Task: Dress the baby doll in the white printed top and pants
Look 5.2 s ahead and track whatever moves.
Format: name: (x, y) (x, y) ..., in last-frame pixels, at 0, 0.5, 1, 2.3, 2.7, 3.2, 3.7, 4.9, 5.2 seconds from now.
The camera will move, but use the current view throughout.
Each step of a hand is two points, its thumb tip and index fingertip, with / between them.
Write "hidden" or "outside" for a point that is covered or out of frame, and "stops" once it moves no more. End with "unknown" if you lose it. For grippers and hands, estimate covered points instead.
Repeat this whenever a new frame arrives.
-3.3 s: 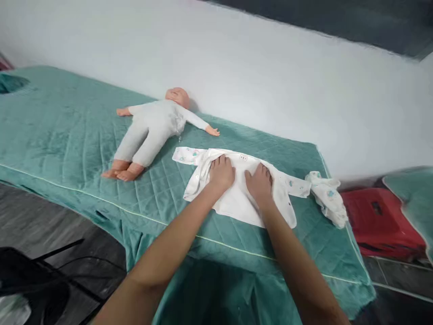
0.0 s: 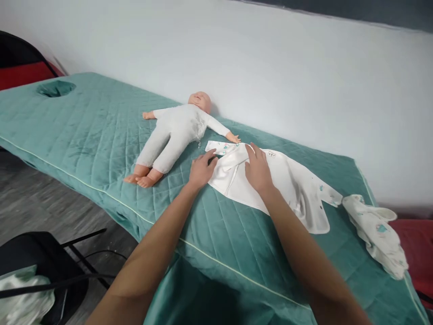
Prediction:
white printed baby top: (271, 179) (268, 179) (278, 185) (272, 187) (271, 187) (268, 191) (263, 189) (270, 184) (268, 182)
left hand: (216, 159)/(216, 150) (216, 151)/(213, 142) (225, 179)/(225, 174) (253, 202)/(251, 198) (257, 198)/(255, 195) (216, 176)/(210, 169) (235, 182)/(235, 170) (260, 204)/(257, 203) (266, 205)/(255, 207)
right hand: (250, 163)/(245, 146) (244, 161)/(234, 154) (259, 163)/(254, 160) (267, 163)/(268, 162) (268, 160)/(269, 160) (253, 159)/(250, 150) (250, 163)/(250, 155) (311, 179)/(310, 172) (318, 184)/(320, 183)

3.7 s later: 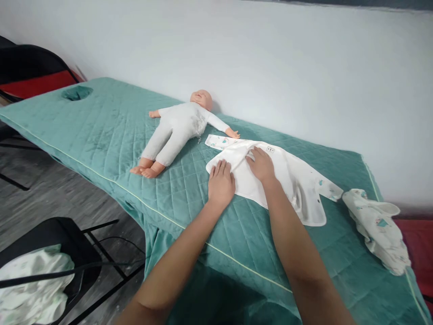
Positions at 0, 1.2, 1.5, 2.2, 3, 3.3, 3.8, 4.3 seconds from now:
white printed baby top: (260, 183) (268, 179) (267, 177) (266, 173) (262, 172) (260, 173) (267, 178) (258, 181)
left hand: (231, 175)/(232, 164) (254, 196)/(252, 195) (260, 196)/(251, 199) (298, 164)/(300, 159) (302, 168)/(301, 159) (288, 165)/(293, 158) (257, 159)/(256, 150) (259, 155)/(259, 144)
right hand: (248, 157)/(249, 151) (308, 173)/(309, 166) (317, 178)/(320, 178) unknown

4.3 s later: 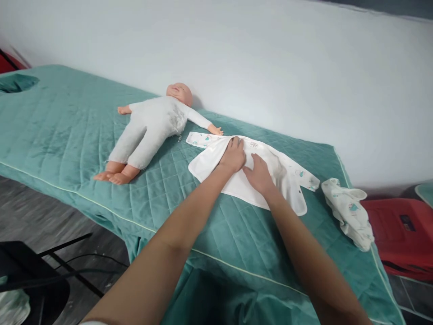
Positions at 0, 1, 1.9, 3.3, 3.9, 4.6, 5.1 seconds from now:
white printed baby top: (244, 179) (249, 171) (249, 174) (228, 169) (228, 169) (216, 178) (222, 171)
baby doll: (156, 119) (156, 119) (156, 119) (172, 120) (253, 156) (248, 162) (249, 163)
left hand: (243, 152)/(242, 140) (241, 150)/(242, 135) (242, 152)/(239, 147) (154, 117)/(170, 126) (245, 157)/(245, 155) (222, 152)/(226, 150) (216, 141)/(217, 146)
right hand: (247, 166)/(251, 155) (263, 158)/(272, 145) (259, 159)/(259, 153) unknown

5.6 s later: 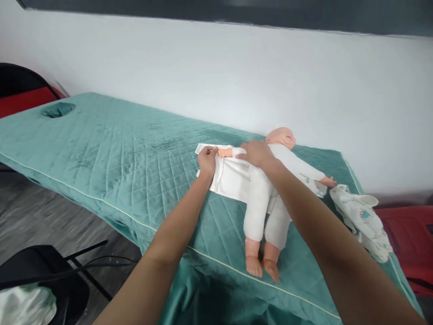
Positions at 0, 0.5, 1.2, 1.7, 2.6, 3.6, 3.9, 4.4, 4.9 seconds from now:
white printed baby top: (232, 178) (233, 181) (236, 178) (232, 178) (236, 155) (244, 165) (246, 173) (247, 154) (282, 200)
baby doll: (267, 177) (274, 169) (273, 172) (273, 172) (261, 172) (259, 168) (258, 167) (261, 174) (252, 156)
left hand: (216, 148)/(216, 150) (231, 157)/(231, 160) (224, 156)/(217, 153) (233, 149)/(231, 152) (263, 155)/(261, 155) (250, 194)/(247, 195) (250, 160)/(250, 158) (293, 149)/(292, 145) (292, 166)/(300, 167)
right hand: (237, 154)/(241, 150) (237, 155)/(241, 152) (302, 162)/(301, 161) (297, 162)/(298, 167) (274, 166)/(276, 163) (273, 164)/(274, 163) (273, 164)/(274, 163) (273, 163)/(273, 157) (273, 171)/(267, 162)

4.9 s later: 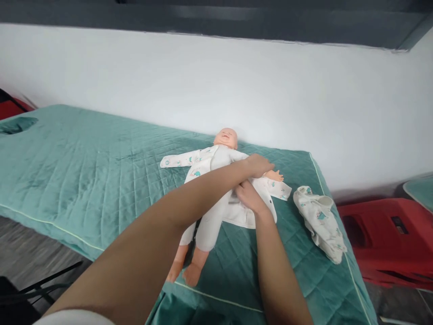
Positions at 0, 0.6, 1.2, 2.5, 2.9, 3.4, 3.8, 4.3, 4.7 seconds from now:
white printed baby top: (240, 209) (246, 198) hidden (211, 182) (219, 179) (210, 174) (214, 176) (216, 177) (210, 180)
baby doll: (219, 164) (218, 164) (217, 166) (210, 190) stops
left hand: (258, 171)/(266, 172) (258, 172)/(264, 170) (258, 174)/(256, 175) (230, 159)/(222, 159) (219, 151)/(223, 149) (181, 193)/(187, 188) (189, 206)/(192, 193) (181, 206)/(187, 197) (179, 206)/(180, 205)
right hand: (230, 181)/(226, 171) (273, 179)/(275, 181) unknown

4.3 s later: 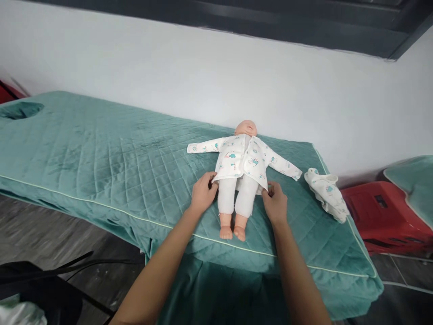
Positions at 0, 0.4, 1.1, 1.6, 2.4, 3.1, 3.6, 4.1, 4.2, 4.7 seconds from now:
left hand: (214, 183)/(218, 176) (212, 183)/(214, 182) (211, 184)/(213, 182) (211, 184)/(214, 181) (211, 181)/(213, 179) (211, 182)/(214, 178) (209, 185)/(214, 182) (220, 159)/(223, 160) (223, 153)/(229, 156) (231, 143)/(237, 145)
right hand: (264, 190)/(265, 185) (262, 182)/(263, 166) (252, 155)/(251, 151) (249, 129)/(248, 135) (254, 188)/(253, 174) (265, 193)/(262, 190) (270, 191)/(268, 190) (266, 164)/(261, 164) (262, 159)/(256, 158) (264, 151)/(258, 150)

